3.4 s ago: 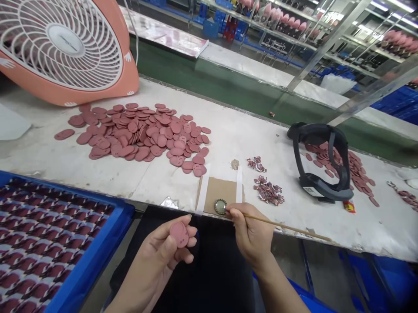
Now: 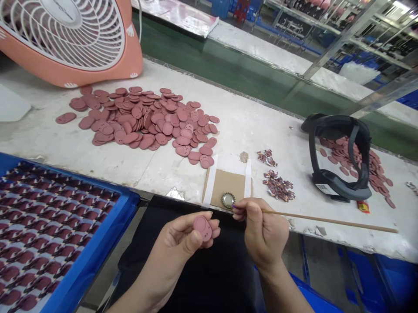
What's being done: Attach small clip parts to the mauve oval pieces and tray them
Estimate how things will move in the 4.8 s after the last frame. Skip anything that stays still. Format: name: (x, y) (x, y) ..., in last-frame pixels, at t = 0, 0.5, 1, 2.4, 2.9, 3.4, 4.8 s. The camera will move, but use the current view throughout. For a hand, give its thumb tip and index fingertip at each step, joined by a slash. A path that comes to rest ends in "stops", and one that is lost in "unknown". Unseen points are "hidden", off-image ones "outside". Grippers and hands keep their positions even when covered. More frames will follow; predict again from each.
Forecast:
wooden glue applicator stick with purple tip: (312, 219) (320, 252) (294, 208) (403, 267) (289, 178) (293, 193) (268, 287)
mauve oval piece: (202, 229) (200, 231) (201, 229) hidden hidden (197, 230) (202, 248)
small maroon and white clip part: hidden hidden hidden hidden hidden (257, 165) (209, 250)
right hand: (250, 203)/(236, 206) (258, 223)/(239, 222) (244, 199)/(235, 203) (319, 207)/(290, 190) (272, 155)/(274, 156) (257, 167)/(260, 168) (211, 262)/(209, 261)

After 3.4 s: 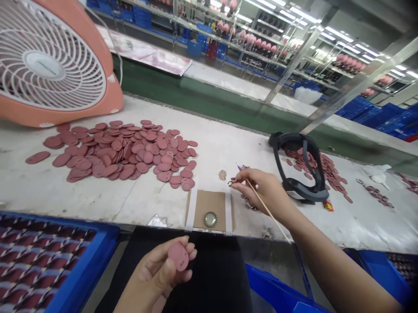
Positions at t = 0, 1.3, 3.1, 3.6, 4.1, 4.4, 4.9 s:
wooden glue applicator stick with purple tip: (264, 204) (239, 299) hidden hidden outside (225, 297) (236, 312)
mauve oval piece: (178, 256) (175, 282) outside outside (163, 286) (155, 277) (155, 291)
small maroon and white clip part: (233, 183) (180, 281) hidden hidden (175, 308) (157, 277) (153, 294)
left hand: (180, 252)/(183, 240) (184, 270)/(195, 276) outside outside (171, 294)/(179, 276) (176, 260)/(178, 265) (178, 265)/(177, 270)
right hand: (232, 185)/(236, 185) (190, 287)/(188, 286) unknown

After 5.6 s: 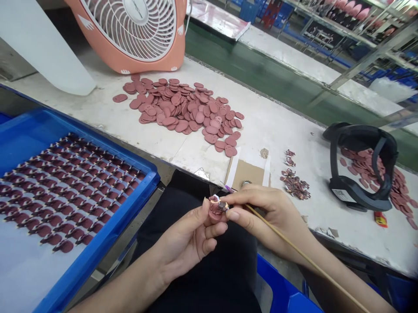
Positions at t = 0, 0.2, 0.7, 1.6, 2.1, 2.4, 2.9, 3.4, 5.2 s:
wooden glue applicator stick with purple tip: (293, 246) (288, 242) (194, 249) (210, 227) (206, 230) (209, 230) (242, 238) (264, 238) (322, 239)
mauve oval piece: (216, 211) (215, 208) (172, 190) (58, 262) (58, 259) (62, 258) (71, 237) stops
small maroon and white clip part: (218, 203) (217, 201) (160, 198) (52, 260) (53, 257) (56, 256) (68, 232) stops
left hand: (209, 200)/(221, 210) (210, 197)/(223, 211) (171, 199)/(169, 196) (67, 260)/(62, 258) (67, 257)/(63, 255) (64, 259)/(63, 256) (191, 156)/(195, 142) (191, 180)/(207, 183) (237, 208)/(238, 197)
right hand: (227, 211)/(218, 205) (221, 207)/(215, 206) (179, 210)/(174, 203) (200, 210)/(192, 207) (196, 211)/(186, 213) (197, 212)/(193, 214) (229, 206)/(224, 204) (245, 205)/(244, 198) (306, 242)/(266, 223)

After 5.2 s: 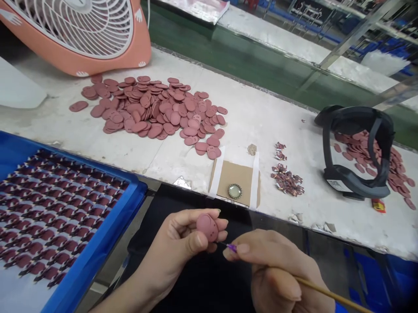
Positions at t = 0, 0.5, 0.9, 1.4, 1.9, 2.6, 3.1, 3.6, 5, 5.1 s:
wooden glue applicator stick with purple tip: (307, 283) (294, 287) (302, 284) (307, 206) (311, 272) (319, 229) (322, 211) (318, 266) (280, 157) (280, 160)
mauve oval piece: (207, 228) (205, 233) (203, 229) (204, 217) (207, 227) (203, 226) (207, 221) (208, 229) (196, 217) (196, 216)
left hand: (212, 233)/(215, 215) (213, 239)/(214, 219) (209, 231)/(212, 215) (209, 217)/(212, 206) (216, 229)/(216, 212) (211, 228)/(212, 212) (212, 222)/(214, 209) (217, 234)/(217, 217) unknown
right hand: (286, 291)/(242, 255) (257, 281)/(229, 254) (274, 271)/(235, 244) (250, 193)/(241, 195) (260, 259)/(231, 240) unknown

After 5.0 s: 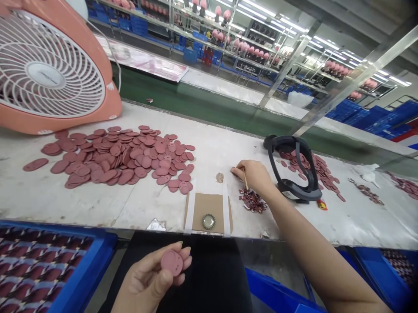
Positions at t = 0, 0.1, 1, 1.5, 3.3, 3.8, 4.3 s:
wooden glue applicator stick with purple tip: (246, 180) (245, 183) (245, 288) (244, 292) hidden hidden outside
mauve oval piece: (170, 262) (169, 261) (179, 289) (180, 286) outside outside (162, 311)
small maroon and white clip part: hidden (231, 172) (191, 271) (187, 278) hidden hidden outside
right hand: (233, 169)/(239, 169) (230, 172)/(235, 171) (192, 280)/(193, 272) (186, 285)/(188, 279) unknown

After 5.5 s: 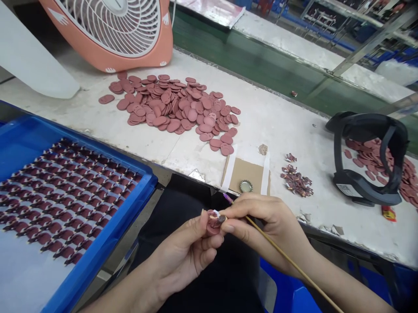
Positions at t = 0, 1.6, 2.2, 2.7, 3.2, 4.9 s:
wooden glue applicator stick with purple tip: (282, 253) hidden hidden (237, 227) (269, 237) (354, 225)
mauve oval piece: (213, 225) (82, 273) (78, 274) hidden hidden hidden
small maroon and white clip part: (216, 217) (73, 275) (70, 273) hidden hidden hidden
mauve oval piece: hidden hidden hidden hidden (180, 135) (220, 201)
left hand: (209, 212)/(216, 222) (82, 272)/(81, 271) (72, 273)/(79, 272) (99, 195)/(104, 187) (181, 137)/(183, 146) (222, 200)/(225, 192)

